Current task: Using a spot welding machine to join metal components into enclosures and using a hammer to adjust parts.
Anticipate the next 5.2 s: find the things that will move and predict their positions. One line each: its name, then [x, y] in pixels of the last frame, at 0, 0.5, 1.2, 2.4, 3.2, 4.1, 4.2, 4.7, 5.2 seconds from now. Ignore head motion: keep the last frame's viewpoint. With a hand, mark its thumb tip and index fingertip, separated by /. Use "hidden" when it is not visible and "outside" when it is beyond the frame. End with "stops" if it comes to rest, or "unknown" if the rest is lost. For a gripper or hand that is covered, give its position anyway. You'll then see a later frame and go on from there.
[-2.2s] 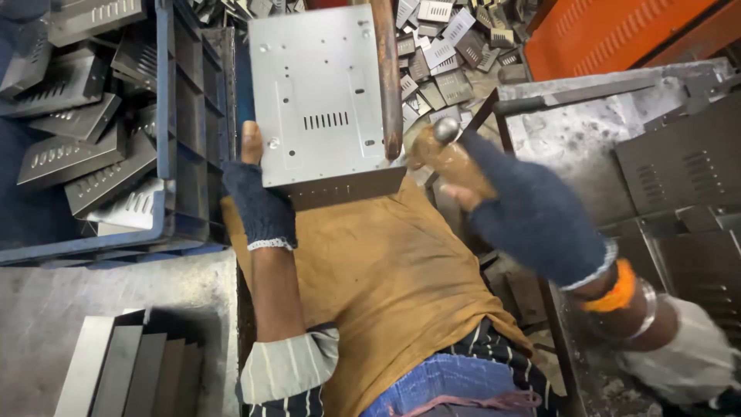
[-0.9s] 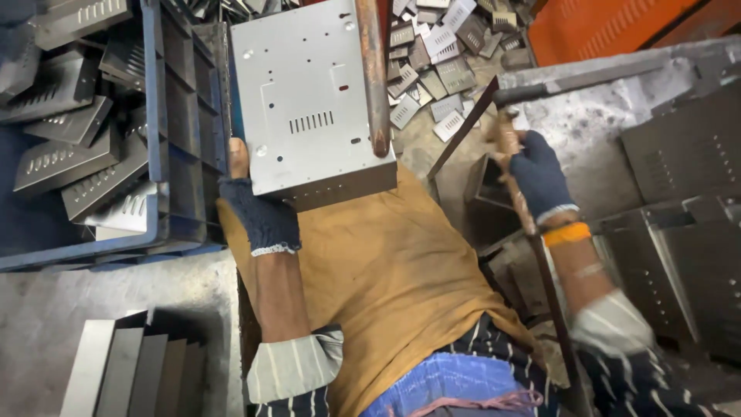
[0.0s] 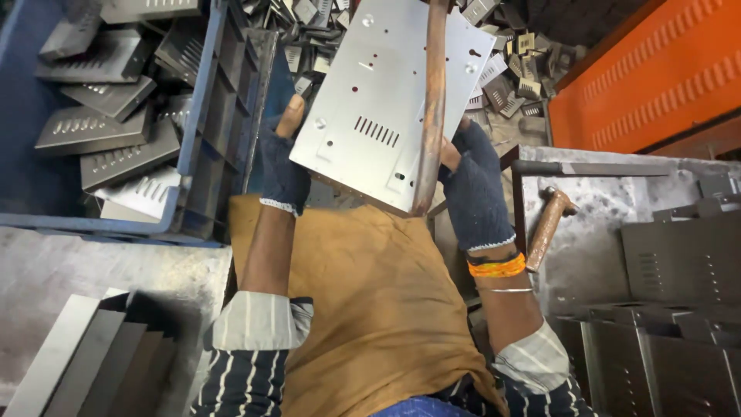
vented sheet metal enclosure: [388, 102] [465, 126] [444, 211] [465, 172] [404, 263] [321, 161] [318, 163] [327, 167] [343, 139]
left hand: [294, 102]/[314, 121] [335, 132]/[377, 125] [404, 189]/[383, 138] [398, 201]/[381, 129] [322, 250]/[340, 269] [390, 163]/[362, 173] [390, 167]/[362, 178] [382, 185]/[369, 178] [397, 160]/[384, 150]
right hand: [439, 139]/[437, 113] [502, 145]/[496, 138] [442, 162]/[450, 185] [429, 157]/[452, 181] [471, 254]/[459, 240] [407, 210]/[432, 147] [406, 210]/[431, 147] [414, 218]/[429, 158] [467, 167]/[443, 131]

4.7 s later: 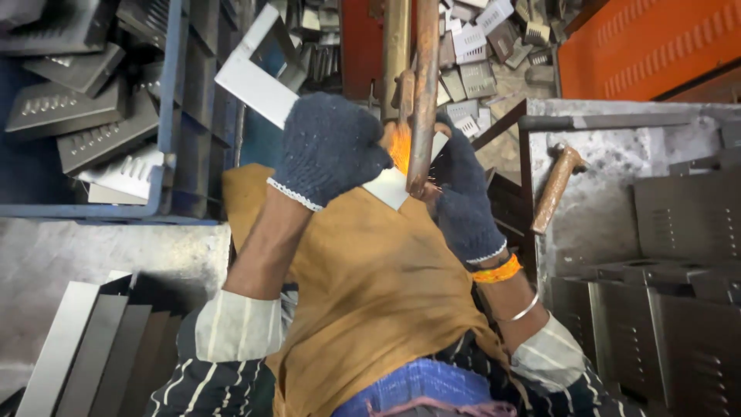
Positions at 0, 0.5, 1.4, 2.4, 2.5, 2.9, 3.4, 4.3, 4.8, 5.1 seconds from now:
vented sheet metal enclosure: [318, 133] [333, 102] [312, 148] [317, 142] [312, 168] [355, 214] [387, 237] [314, 122] [357, 198] [471, 285]
left hand: [379, 152]/[364, 145] [394, 124]/[380, 113] [385, 165]/[358, 173] [385, 166]/[364, 163] [384, 195]/[366, 189] [453, 244]/[429, 254] [495, 273]/[463, 278] [385, 148]/[368, 141] [460, 220]/[428, 233] outside
right hand: [414, 187]/[429, 121] [471, 129]/[444, 89] [419, 203]/[442, 138] [438, 187]/[447, 129] [425, 223]/[448, 150] [515, 296]/[509, 192] [611, 250]/[539, 201] [440, 154]/[435, 119] [530, 199]/[495, 168] outside/[694, 298]

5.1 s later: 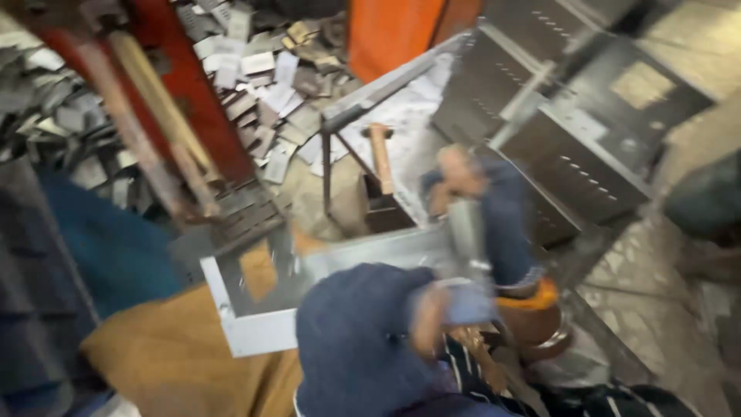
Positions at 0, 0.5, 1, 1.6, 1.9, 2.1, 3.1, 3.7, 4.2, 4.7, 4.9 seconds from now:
vented sheet metal enclosure: [347, 284] [674, 105] [617, 159] [617, 159] [666, 181] [681, 206] [735, 178] outside outside stops
short stack of metal enclosures: [567, 174] [567, 174] [567, 174] [519, 233] [558, 246] [567, 257] [587, 242] [625, 226] [649, 229] stops
tall stack of metal enclosures: [509, 52] [509, 52] [509, 52] [509, 52] [509, 52] [509, 52] [509, 52] [509, 52] [509, 52] [553, 66] [553, 66]
left hand: [446, 298]/[428, 278] [495, 240]/[504, 196] [457, 169]/[450, 156] [457, 186]/[461, 205] [485, 194]/[492, 198] [496, 205]/[497, 201] [534, 231]/[515, 214] [570, 220]/[549, 194] [482, 157]/[464, 131] [489, 150]/[462, 115] [493, 151]/[466, 117]
right hand: [459, 161]/[442, 189] outside outside [569, 274]/[576, 265] [567, 270]/[573, 265] [563, 274]/[567, 271] [537, 274]/[539, 276] [576, 247]/[582, 250] [493, 186]/[530, 184] [485, 158]/[541, 159] [489, 170]/[537, 165]

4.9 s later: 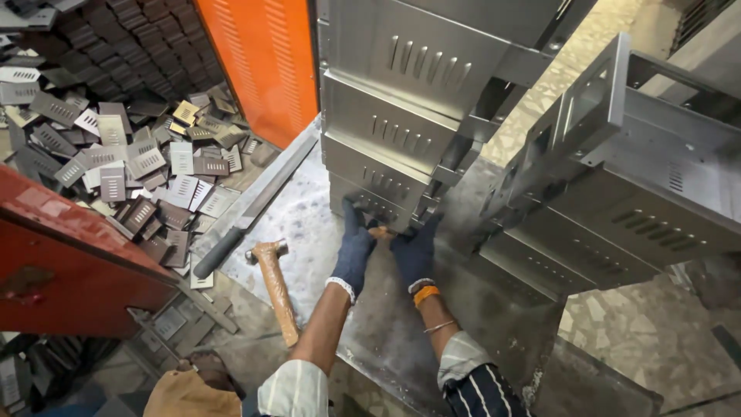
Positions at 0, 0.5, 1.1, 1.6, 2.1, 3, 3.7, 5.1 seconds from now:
wooden-handled hammer: [277, 291] [277, 291] [298, 276] [227, 372] stops
tall stack of metal enclosures: [405, 127] [451, 128] outside stops
left hand: [383, 230]/[346, 198] [360, 277]/[349, 253] outside outside outside outside outside outside
right hand: [396, 236]/[441, 213] [409, 233]/[448, 216] [325, 277]/[328, 245] [225, 388]/[210, 351] outside unknown

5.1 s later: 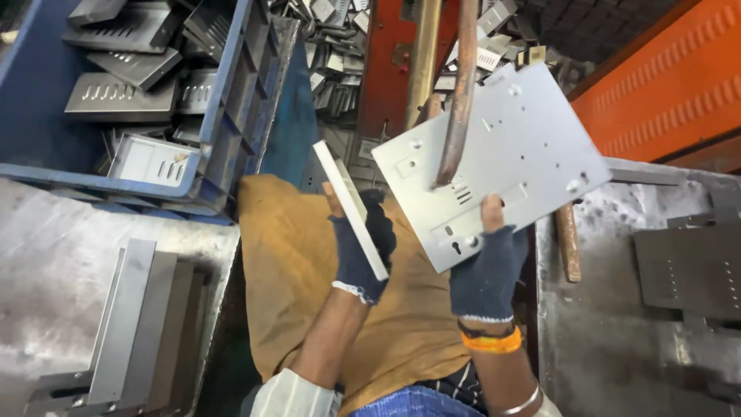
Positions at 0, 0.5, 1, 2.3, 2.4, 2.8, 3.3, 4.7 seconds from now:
bent sheet metal chassis: [492, 162] [479, 172] [486, 168] [497, 116] [507, 111] [491, 149] [506, 139] [492, 105]
louvered metal side panel: [351, 208] [390, 209] [396, 191] [403, 139] [408, 136] [435, 224] [463, 222] hidden
left hand: [327, 191]/[378, 200] [368, 184]/[395, 194] [407, 211]/[384, 172] [433, 178]/[386, 120] [434, 177]/[389, 116] [391, 177]/[407, 140] [412, 183]/[426, 167] [430, 204]/[427, 161]
right hand: [493, 203]/[500, 177] [462, 228]/[472, 199] [474, 220]/[490, 190] [478, 162]/[498, 126] [487, 164]/[500, 138] [514, 189]/[508, 167] [514, 169]/[520, 143] [522, 129]/[521, 100]

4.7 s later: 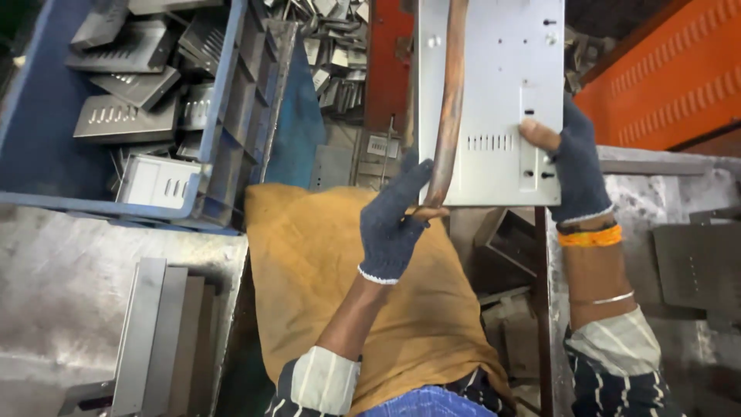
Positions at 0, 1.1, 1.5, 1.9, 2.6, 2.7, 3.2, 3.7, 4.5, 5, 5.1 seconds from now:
bent sheet metal chassis: [491, 102] [405, 122] [434, 111] [438, 234] [458, 218] [459, 212] [519, 183] [517, 184] [506, 171] [412, 269] [413, 269]
louvered metal side panel: hidden [389, 220] [413, 211] [397, 201] [405, 188] [405, 178] [416, 176] [417, 177] [408, 178] [393, 267] [413, 269]
left hand: [433, 210]/[426, 167] [333, 204]/[331, 185] [375, 194]/[347, 164] [416, 179]/[395, 150] [416, 178]/[401, 145] [413, 176]/[400, 142] [427, 207]/[409, 133] [425, 213]/[409, 136] [420, 201]/[407, 143] [312, 235]/[351, 218] [321, 253]/[351, 249]
right hand: [525, 125]/[523, 92] [449, 144]/[457, 111] [490, 136]/[473, 124] [458, 184]/[452, 179] [446, 166]/[453, 180] [443, 162]/[451, 179] [453, 164]/[471, 188] [456, 171]/[471, 194] [450, 175]/[465, 183] [475, 248]/[469, 272] [500, 259]/[479, 263]

